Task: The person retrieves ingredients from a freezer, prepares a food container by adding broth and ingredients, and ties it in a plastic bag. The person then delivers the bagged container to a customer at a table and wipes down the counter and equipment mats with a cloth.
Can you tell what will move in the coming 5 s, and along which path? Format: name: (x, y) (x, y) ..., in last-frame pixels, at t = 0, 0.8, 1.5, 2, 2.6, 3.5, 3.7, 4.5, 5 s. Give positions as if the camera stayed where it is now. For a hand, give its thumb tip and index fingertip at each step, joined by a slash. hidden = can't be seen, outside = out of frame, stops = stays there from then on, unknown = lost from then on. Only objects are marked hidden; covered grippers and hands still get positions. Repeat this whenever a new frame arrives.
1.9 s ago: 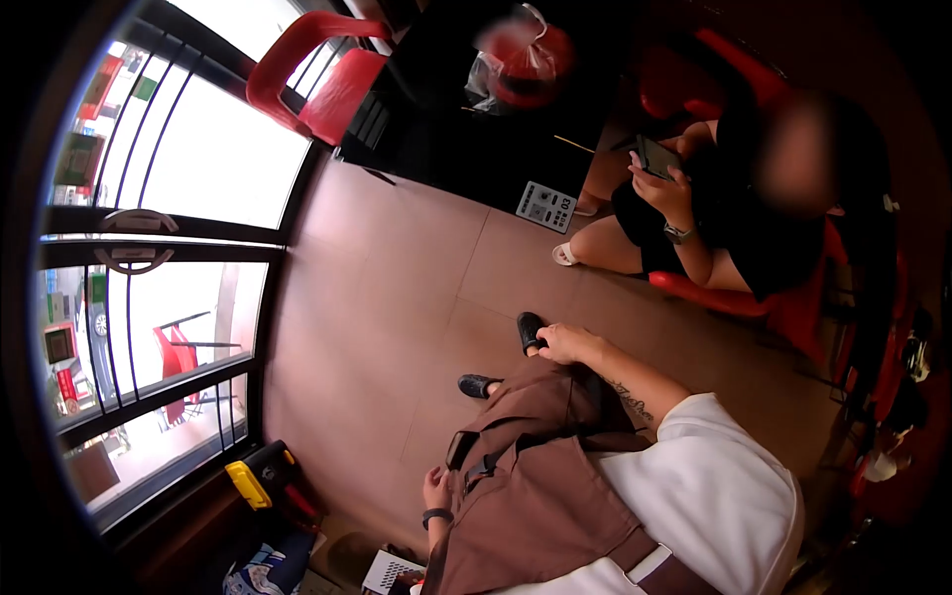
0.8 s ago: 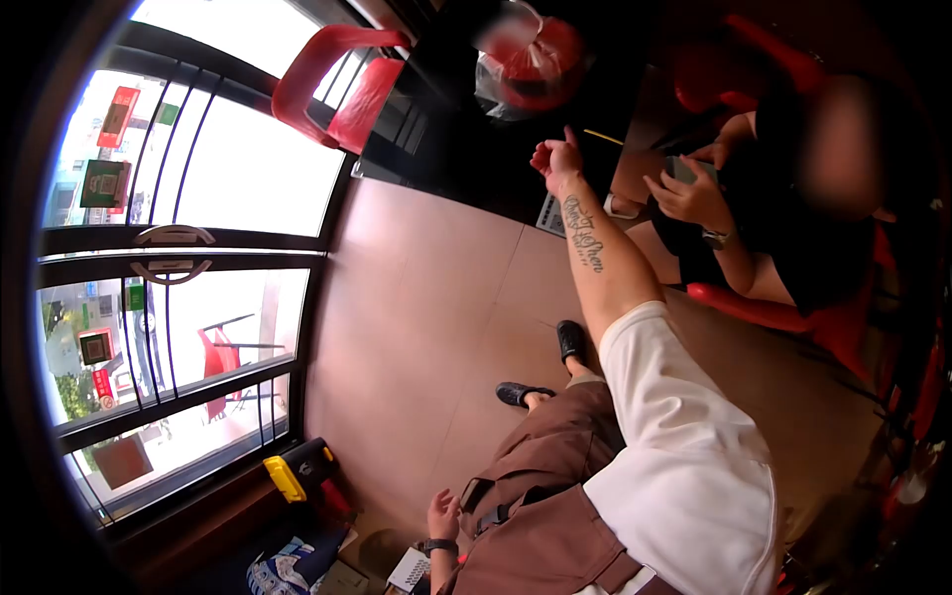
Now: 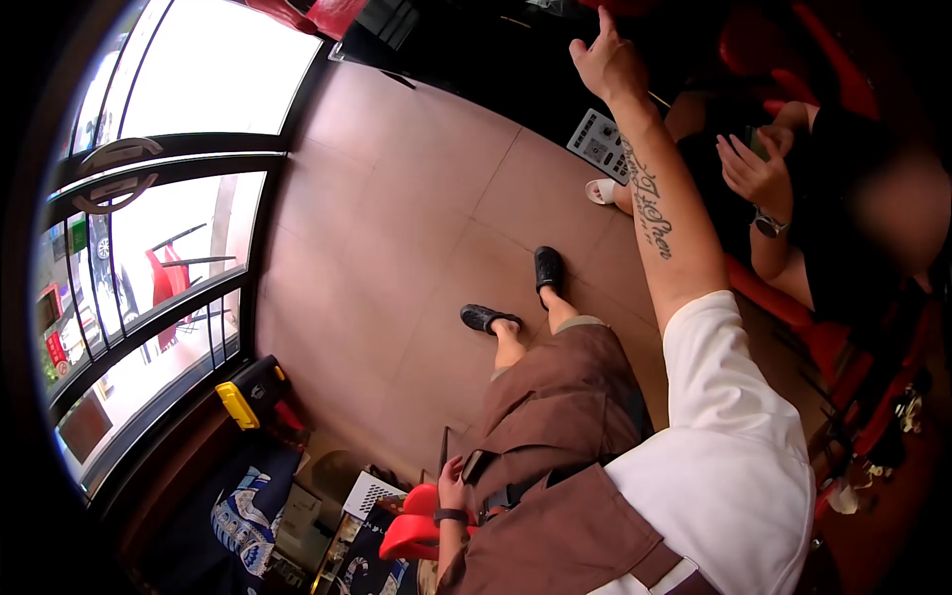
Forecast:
left hand: (468, 467)/(461, 455) (428, 400)/(423, 390) (428, 420)/(422, 406) (456, 432)/(452, 419) (440, 453)/(440, 447) (344, 421)/(344, 418) (346, 428)/(347, 425) unknown
right hand: (577, 48)/(609, 17) (573, 307)/(570, 291) (539, 19)/outside (513, 308)/(507, 291) (530, 341)/(533, 332) (407, 257)/(416, 237) (498, 208)/(508, 197) (569, 331)/(567, 331) (581, 350)/(577, 350)

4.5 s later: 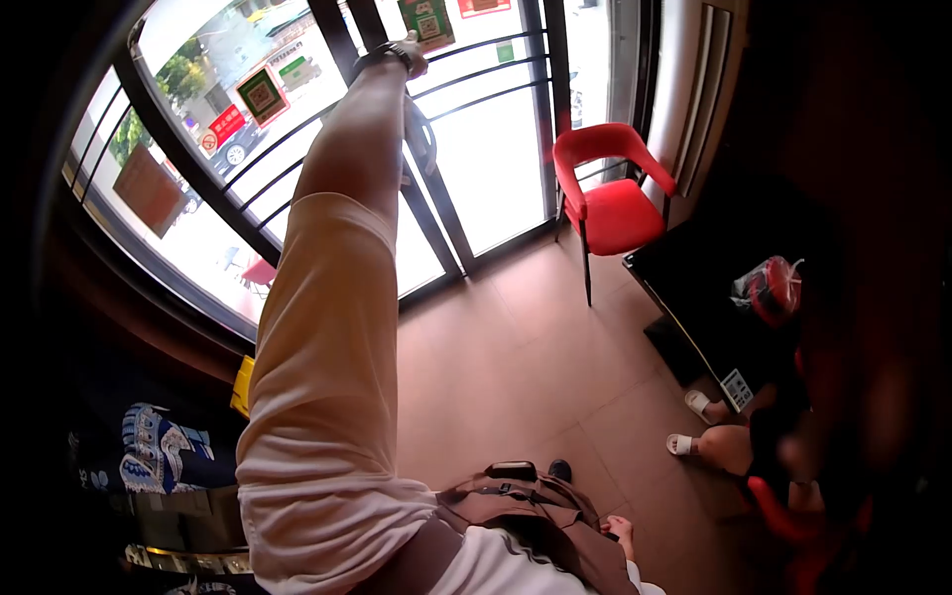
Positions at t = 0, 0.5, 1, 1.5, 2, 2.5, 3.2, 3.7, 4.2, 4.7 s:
navy curtain with blue and white print: (156, 451) (156, 451) (156, 451) (156, 451) (156, 451) (179, 501) (264, 473) hidden hidden hidden
left hand: (418, 66)/(407, 50) (427, 78)/(416, 53) (439, 61)/(445, 42) (496, 227)/(504, 218) (491, 419)/(508, 422) (396, 590)/(402, 594) (275, 544)/(281, 547) (242, 575)/(246, 576) outside outside
right hand: (609, 516)/(606, 516) (615, 532)/(611, 532) (521, 499)/(515, 498) (464, 432)/(471, 436) (379, 483)/(385, 491) (275, 533)/(273, 538) (266, 455)/(268, 449) (245, 515)/(249, 516) (213, 580)/(214, 579) (210, 577)/(211, 574)

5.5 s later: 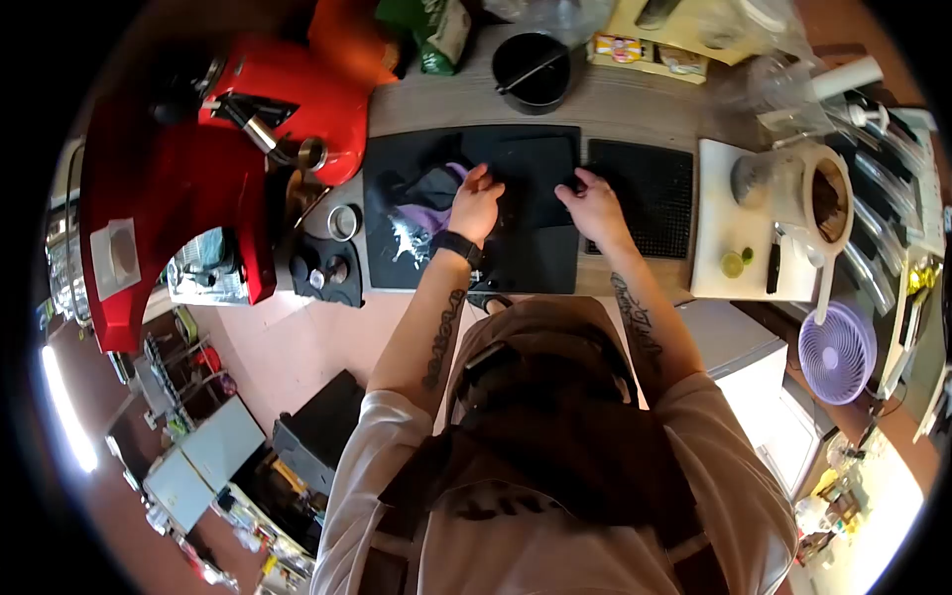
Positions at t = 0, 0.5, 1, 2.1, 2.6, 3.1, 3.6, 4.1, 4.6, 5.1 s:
black square digital scale: (535, 178) (568, 198) (570, 174) (540, 210) (550, 187) (677, 216) (785, 288) (787, 256) (808, 271) (808, 271)
purple and dark gray cloth: (431, 196) (431, 196) (485, 217) (484, 197) (529, 248) (487, 184) (465, 172) (461, 182) (462, 201) (462, 201)
left hand: (497, 187)/(488, 167) (511, 192)/(513, 179) (491, 225)/(481, 211) (488, 194)/(504, 185) (534, 237)/(536, 241) (476, 208)/(478, 178) (466, 199)/(443, 159) (467, 209)/(447, 171) (500, 211)/(491, 183) (593, 211)/(579, 194)
right hand: (560, 190)/(580, 174) (603, 187)/(608, 192) (607, 171)/(607, 165) (593, 201)/(588, 180) (600, 183)/(597, 167) (710, 220)/(701, 210) (792, 312)/(788, 296) (792, 276)/(779, 275) (665, 263)/(677, 249) (680, 217)/(687, 213)

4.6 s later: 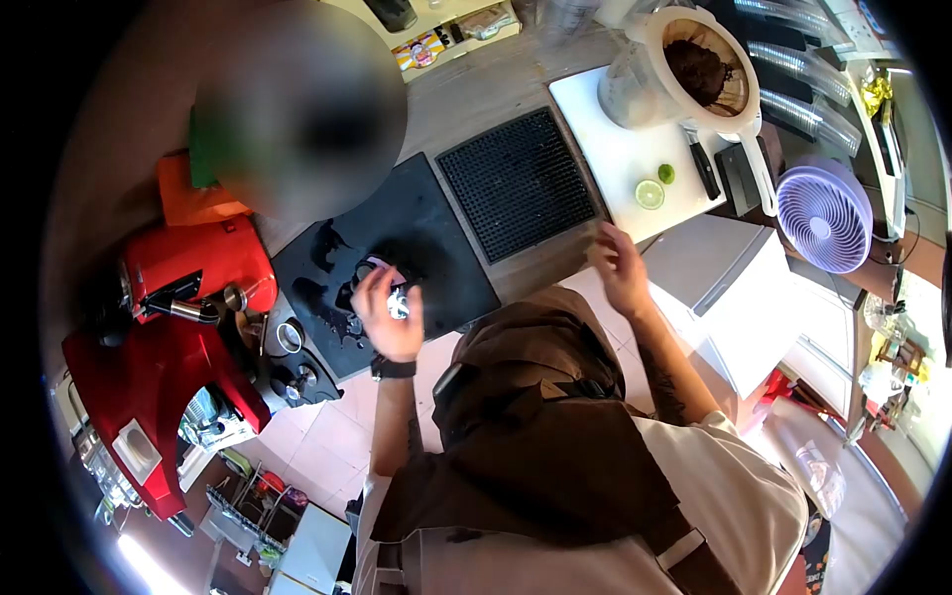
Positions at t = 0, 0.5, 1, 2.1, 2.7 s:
purple and dark gray cloth: (381, 283) (381, 283) hidden (550, 154) (511, 83)
black rubber grid mat: (516, 183) (525, 203) (417, 292) (377, 298) (377, 298)
left hand: (413, 289)/(392, 271) (503, 239)/(487, 228) (393, 340)/(379, 328) (372, 364)/(356, 355) (413, 384)/(410, 378)
right hand: (599, 250)/(606, 229) (592, 197)/(600, 188) (493, 282)/(491, 263) (536, 167)/(563, 125) (494, 92)/(513, 55)

